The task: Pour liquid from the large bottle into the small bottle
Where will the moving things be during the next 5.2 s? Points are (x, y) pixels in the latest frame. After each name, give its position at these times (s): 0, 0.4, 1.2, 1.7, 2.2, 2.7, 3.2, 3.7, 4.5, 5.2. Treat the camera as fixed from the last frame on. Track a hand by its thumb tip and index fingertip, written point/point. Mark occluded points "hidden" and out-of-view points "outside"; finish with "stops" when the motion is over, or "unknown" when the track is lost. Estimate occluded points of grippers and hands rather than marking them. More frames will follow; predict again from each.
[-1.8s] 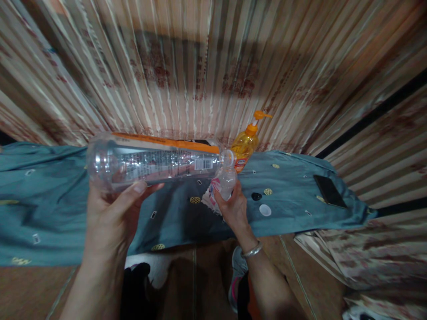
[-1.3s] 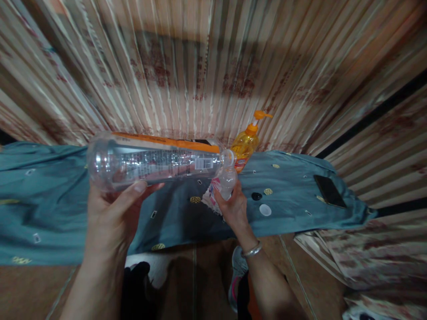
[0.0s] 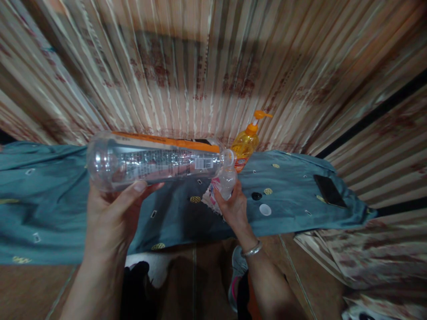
left hand: (152, 180)/(128, 160) (154, 180)/(129, 161) (152, 180)/(129, 164) (152, 181)/(127, 161) (151, 180)/(124, 161) (152, 180)/(127, 161) (151, 180)/(124, 158) (154, 182)/(115, 149) (154, 180)/(122, 154) (153, 182)/(123, 156)

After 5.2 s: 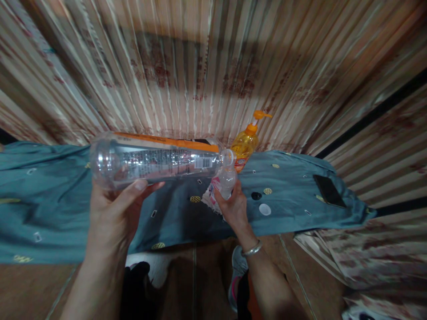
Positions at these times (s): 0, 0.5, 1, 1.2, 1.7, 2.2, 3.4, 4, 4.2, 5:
left hand: (154, 181)/(125, 155) (153, 182)/(126, 160) (151, 180)/(128, 164) (153, 180)/(129, 165) (153, 181)/(129, 169) (154, 181)/(124, 157) (153, 180)/(122, 153) (151, 180)/(127, 165) (152, 180)/(129, 166) (151, 177)/(123, 152)

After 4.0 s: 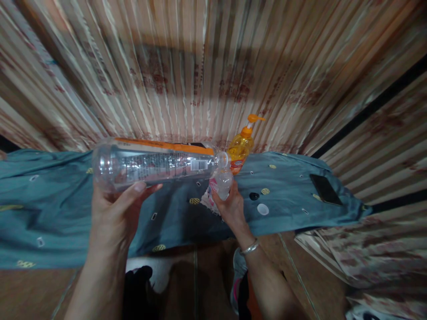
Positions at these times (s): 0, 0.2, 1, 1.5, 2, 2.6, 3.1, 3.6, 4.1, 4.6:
left hand: (151, 182)/(128, 169) (151, 182)/(130, 170) (150, 179)/(124, 157) (148, 177)/(128, 159) (149, 177)/(128, 157) (146, 176)/(131, 170) (149, 174)/(138, 176) (160, 172)/(151, 168) (162, 170)/(155, 171) (162, 170)/(155, 171)

